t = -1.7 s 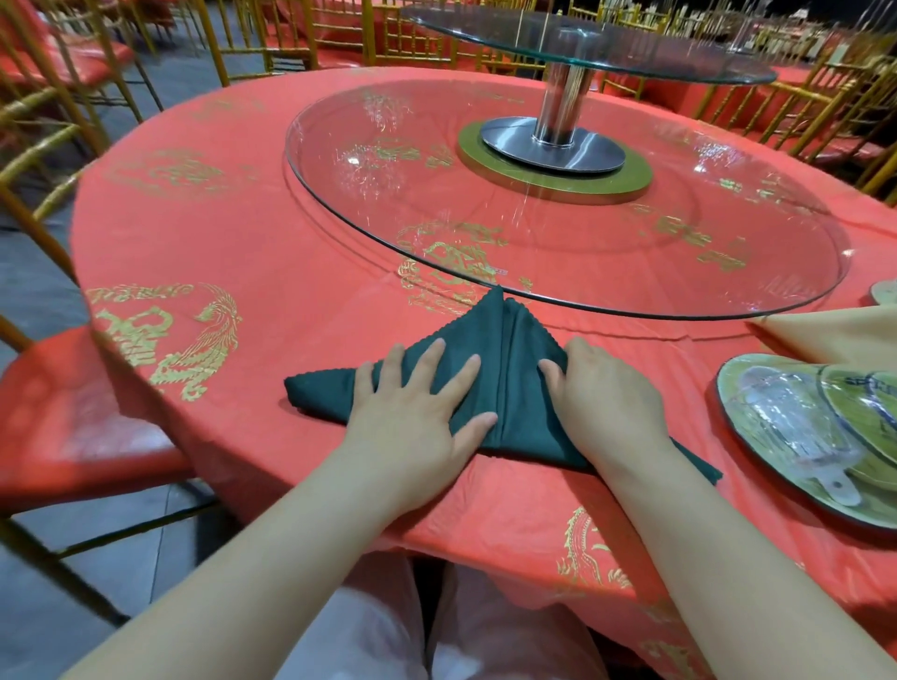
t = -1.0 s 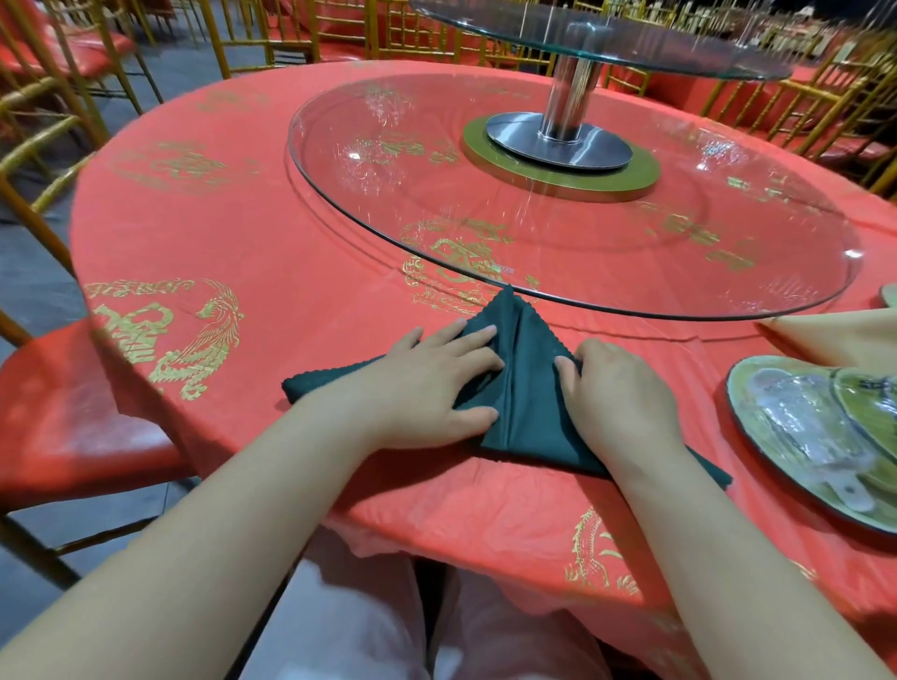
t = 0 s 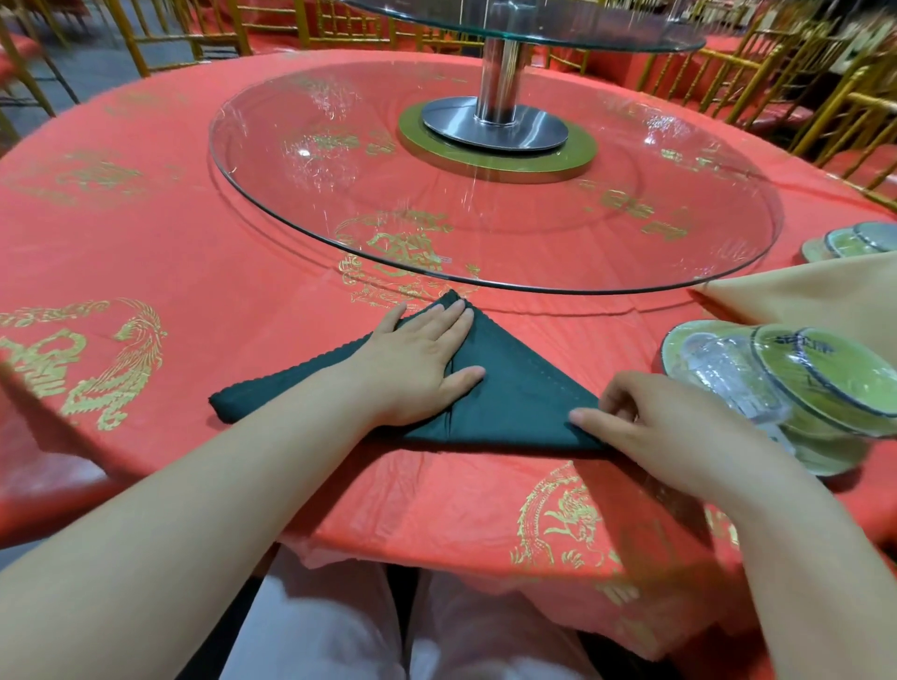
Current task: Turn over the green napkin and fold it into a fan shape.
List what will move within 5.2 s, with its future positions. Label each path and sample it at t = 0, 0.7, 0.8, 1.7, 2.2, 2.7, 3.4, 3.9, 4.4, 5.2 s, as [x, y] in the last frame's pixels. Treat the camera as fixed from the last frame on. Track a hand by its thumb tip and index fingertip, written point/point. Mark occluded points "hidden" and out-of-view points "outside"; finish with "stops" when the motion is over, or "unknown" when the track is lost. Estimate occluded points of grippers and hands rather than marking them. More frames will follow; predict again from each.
dark green cloth napkin: [462, 391] [460, 392] [461, 390] [445, 388] [411, 387] [421, 388] [417, 394] [418, 397] [436, 395] [458, 388]
left hand: [478, 365]/[470, 304] [475, 339]/[481, 294] [473, 337]/[477, 292] [425, 299]/[448, 290] [317, 377]/[292, 349] [256, 382]/[249, 385] [316, 403]/[356, 356] [346, 417]/[321, 348] [420, 374]/[420, 305] [478, 357]/[461, 295]
right hand: [566, 402]/[603, 421] [607, 409]/[627, 424] [610, 404]/[625, 410] [461, 400]/[460, 344] [402, 385]/[393, 330] [399, 387]/[403, 332] [395, 400]/[399, 333] [393, 399]/[397, 334] [404, 383]/[407, 322] [527, 435]/[495, 367]

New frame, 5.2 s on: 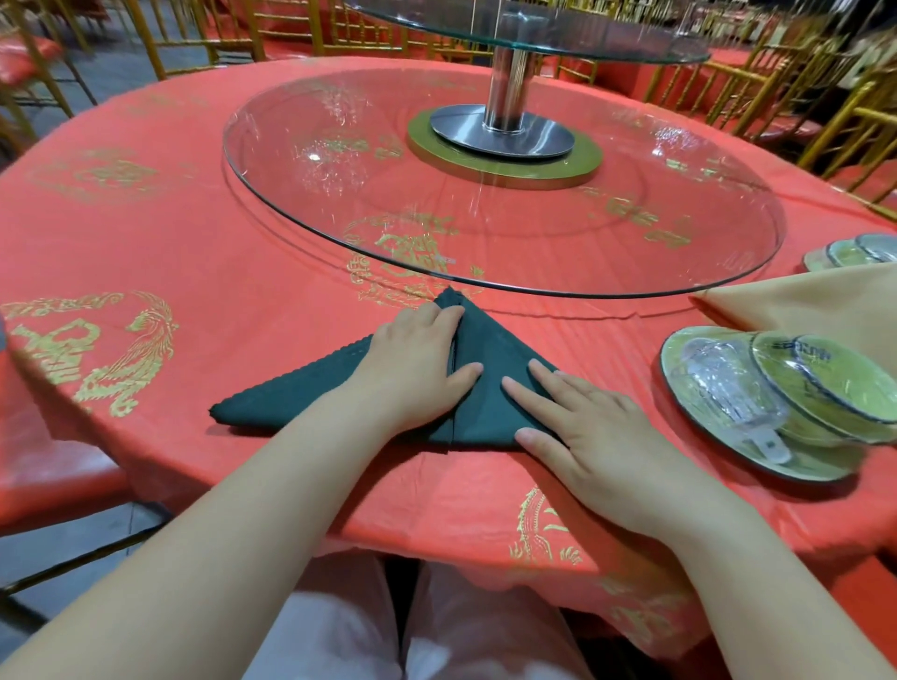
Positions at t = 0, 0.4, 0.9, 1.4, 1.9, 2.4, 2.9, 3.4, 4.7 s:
dark green cloth napkin: [460, 386] [462, 383] [459, 386] [462, 385] [460, 383] [472, 383] [440, 364] [381, 352] [386, 383]
left hand: [480, 356]/[464, 296] [498, 386]/[485, 319] [495, 385]/[485, 317] [491, 374]/[484, 313] [494, 374]/[494, 317] [488, 359]/[491, 293] [337, 402]/[359, 369] [249, 413]/[252, 387] [393, 381]/[355, 319]
right hand: [525, 431]/[497, 366] [530, 426]/[497, 364] [503, 413]/[498, 355] [585, 424]/[579, 368] [598, 413]/[607, 418] [600, 408]/[613, 398] [552, 302]/[549, 292] [267, 369]/[261, 339] [390, 365]/[364, 324]

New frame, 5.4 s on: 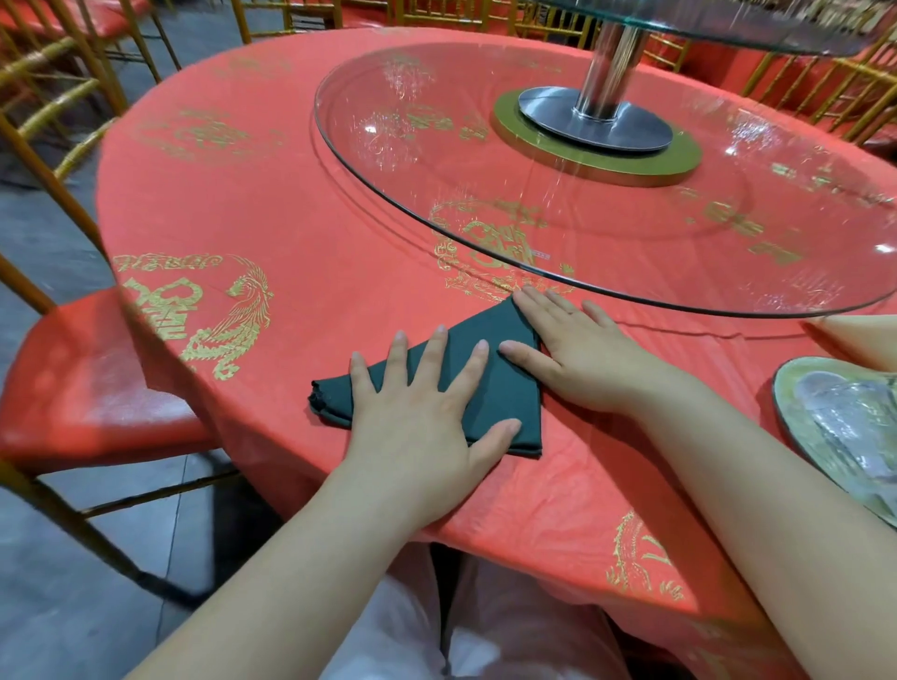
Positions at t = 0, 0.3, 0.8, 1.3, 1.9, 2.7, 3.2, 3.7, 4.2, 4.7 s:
dark green cloth napkin: [476, 388] [477, 391] [472, 386] [472, 385] [489, 365] [675, 416] [694, 456] [703, 464] [712, 441] [699, 444]
left hand: [515, 413]/[488, 326] [519, 420]/[472, 324] [519, 424]/[482, 331] [503, 438]/[462, 337] [473, 438]/[465, 403] [667, 296]/[670, 305] [681, 339]/[714, 316] [679, 350]/[707, 347] [689, 329]/[710, 324] [675, 349]/[701, 342]
right hand: [502, 348]/[513, 290] [501, 367]/[475, 302] [507, 381]/[505, 301] [505, 361]/[516, 290] [520, 428]/[506, 389] [710, 435]/[780, 471] [795, 384]/[779, 381] [725, 394]/[698, 343] [781, 394]/[774, 373] [749, 390]/[751, 373]

